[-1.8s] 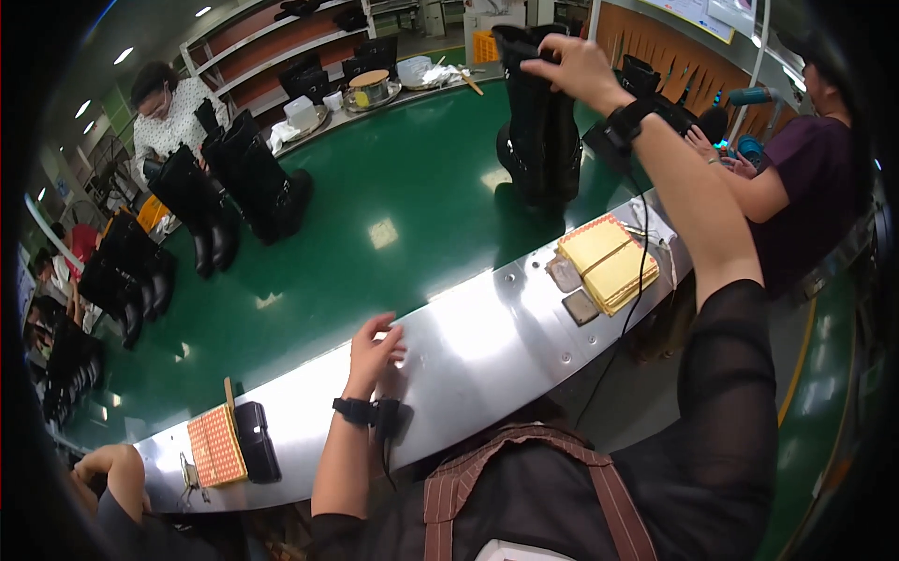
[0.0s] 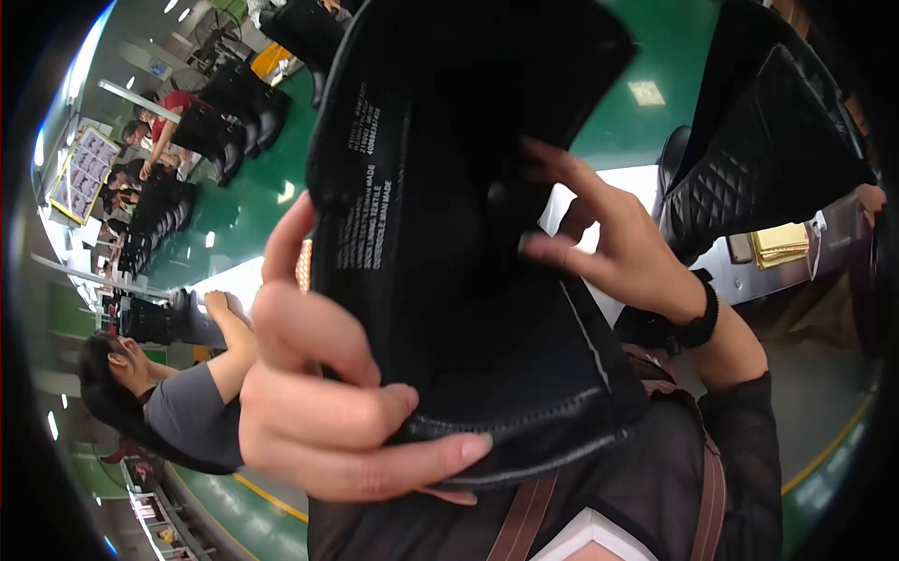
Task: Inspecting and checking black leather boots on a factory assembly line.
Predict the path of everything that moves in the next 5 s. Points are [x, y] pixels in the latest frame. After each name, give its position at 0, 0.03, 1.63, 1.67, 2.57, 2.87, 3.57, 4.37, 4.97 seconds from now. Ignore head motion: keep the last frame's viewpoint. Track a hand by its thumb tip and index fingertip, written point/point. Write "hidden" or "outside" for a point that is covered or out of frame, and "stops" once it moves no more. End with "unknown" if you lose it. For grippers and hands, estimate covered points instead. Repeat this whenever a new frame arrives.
black quilted leather boot: [457, 238] [459, 242] [431, 279] [429, 280] [431, 259] [460, 254] [401, 230] [385, 194] [375, 187]
left hand: [451, 454]/[460, 442] [459, 461]/[469, 469] [448, 464]/[466, 443] [429, 465]/[444, 444] [407, 453]/[427, 467] [419, 454]/[427, 463] [370, 397]/[371, 389] [240, 232]/[243, 169] [229, 264]/[278, 210]
right hand: [541, 255]/[539, 145] [532, 289]/[535, 148] [540, 334]/[486, 273] [541, 332]/[485, 276] [529, 295]/[514, 158] [471, 265]/[513, 224] [506, 295]/[488, 179] [463, 280]/[455, 115] [441, 264]/[424, 124]

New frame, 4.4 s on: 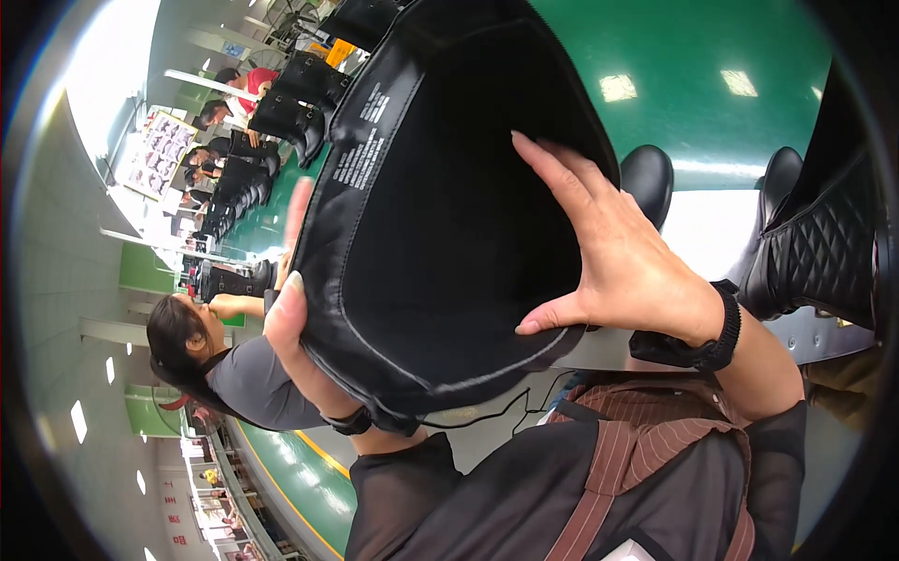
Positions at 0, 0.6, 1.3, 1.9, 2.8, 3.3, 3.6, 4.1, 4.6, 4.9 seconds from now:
black quilted leather boot: [457, 224] [451, 208] [463, 213] [476, 196] [527, 190] [562, 167] [579, 169] [570, 183] [554, 197] [543, 201]
left hand: [294, 292]/[297, 207] [295, 292]/[342, 239] [343, 280]/[291, 270] [495, 269]/[489, 284] [470, 260]/[472, 257] [466, 239]/[485, 227] [489, 245]/[510, 227] [532, 261]/[543, 250] [544, 280]/[557, 268] [514, 284]/[528, 267]
right hand: [536, 325]/[530, 143] [515, 301]/[496, 149] [507, 277]/[515, 153] [510, 182]/[534, 101] [611, 120]/[600, 123] [876, 303]/[872, 304] unknown

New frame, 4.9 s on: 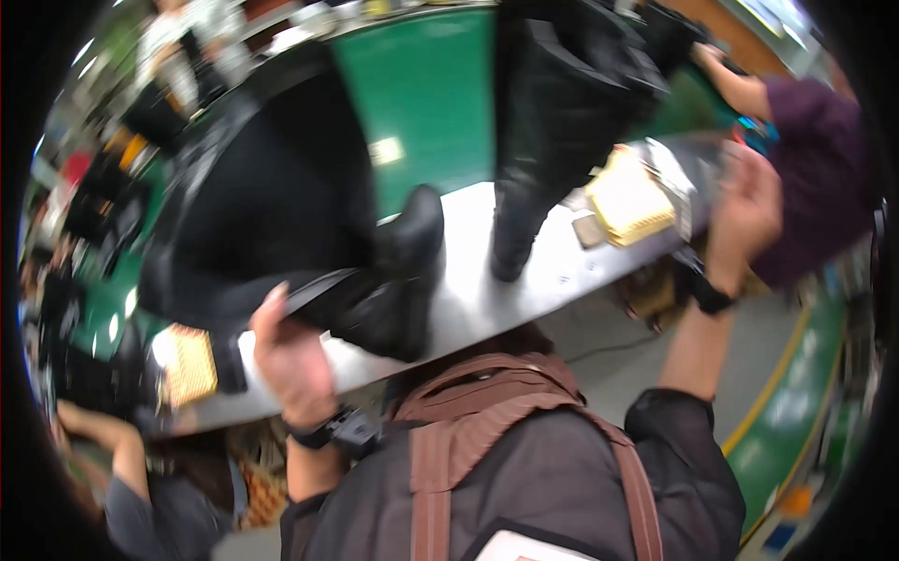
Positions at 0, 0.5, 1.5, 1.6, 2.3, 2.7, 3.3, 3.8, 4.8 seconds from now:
black quilted leather boot: [288, 224] [304, 208] [300, 246] [298, 245] [341, 241] [319, 231] [278, 212] [285, 203] [330, 219]
black quilted leather boot: [555, 119] [555, 119] [555, 119] [555, 119] [555, 119] [555, 119] [555, 119] [598, 174] [555, 153]
small red and white sticker: hidden hidden hidden hidden [265, 107] [262, 134] [184, 159] [197, 152] [221, 141]
left hand: [279, 294]/[287, 279] [304, 303]/[306, 287] [385, 322]/[330, 280] [390, 324]/[328, 279] [392, 327]/[328, 285] unknown
right hand: [740, 165]/[742, 158] [725, 225]/[727, 219] [289, 134]/[263, 125] [289, 131]/[266, 121] [284, 116]/[274, 106] [284, 128]/[268, 115] [562, 110]/[608, 13] [699, 314]/[663, 285] [649, 220]/[725, 99]

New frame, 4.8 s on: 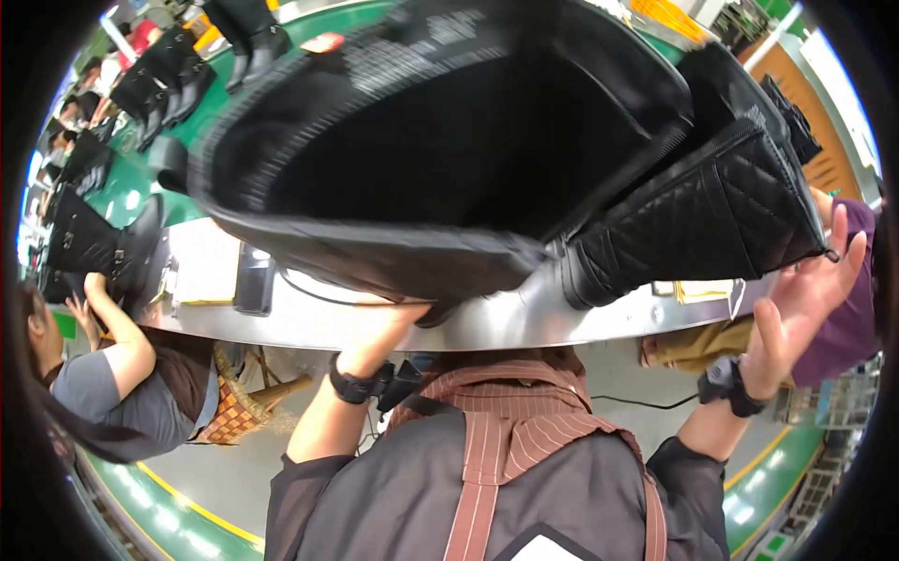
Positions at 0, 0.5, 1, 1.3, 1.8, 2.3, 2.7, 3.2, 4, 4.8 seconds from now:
black quilted leather boot: [435, 175] [378, 121] [306, 82] outside outside outside outside stops
black quilted leather boot: [695, 203] [645, 180] [439, 122] [393, 29] outside outside stops
small red and white sticker: [323, 43] [289, 57] [265, 68] hidden hidden hidden hidden hidden hidden hidden
left hand: [432, 286]/[431, 264] [419, 216]/[418, 203] [459, 226]/[414, 191] [352, 56]/[350, 62] [393, 13]/[371, 15] [406, 36]/[365, 21] [417, 109]/[424, 111] [457, 175]/[475, 177] [472, 181]/[490, 180] [476, 180]/[492, 180]
right hand: [758, 302]/[837, 225] [564, 285]/[581, 238] [475, 307]/[491, 206] [558, 208]/[557, 194] [547, 232]/[545, 229] [542, 225]/[540, 223] [535, 213]/[530, 210] [510, 157]/[497, 157] [517, 172]/[505, 171] [518, 171]/[507, 170]

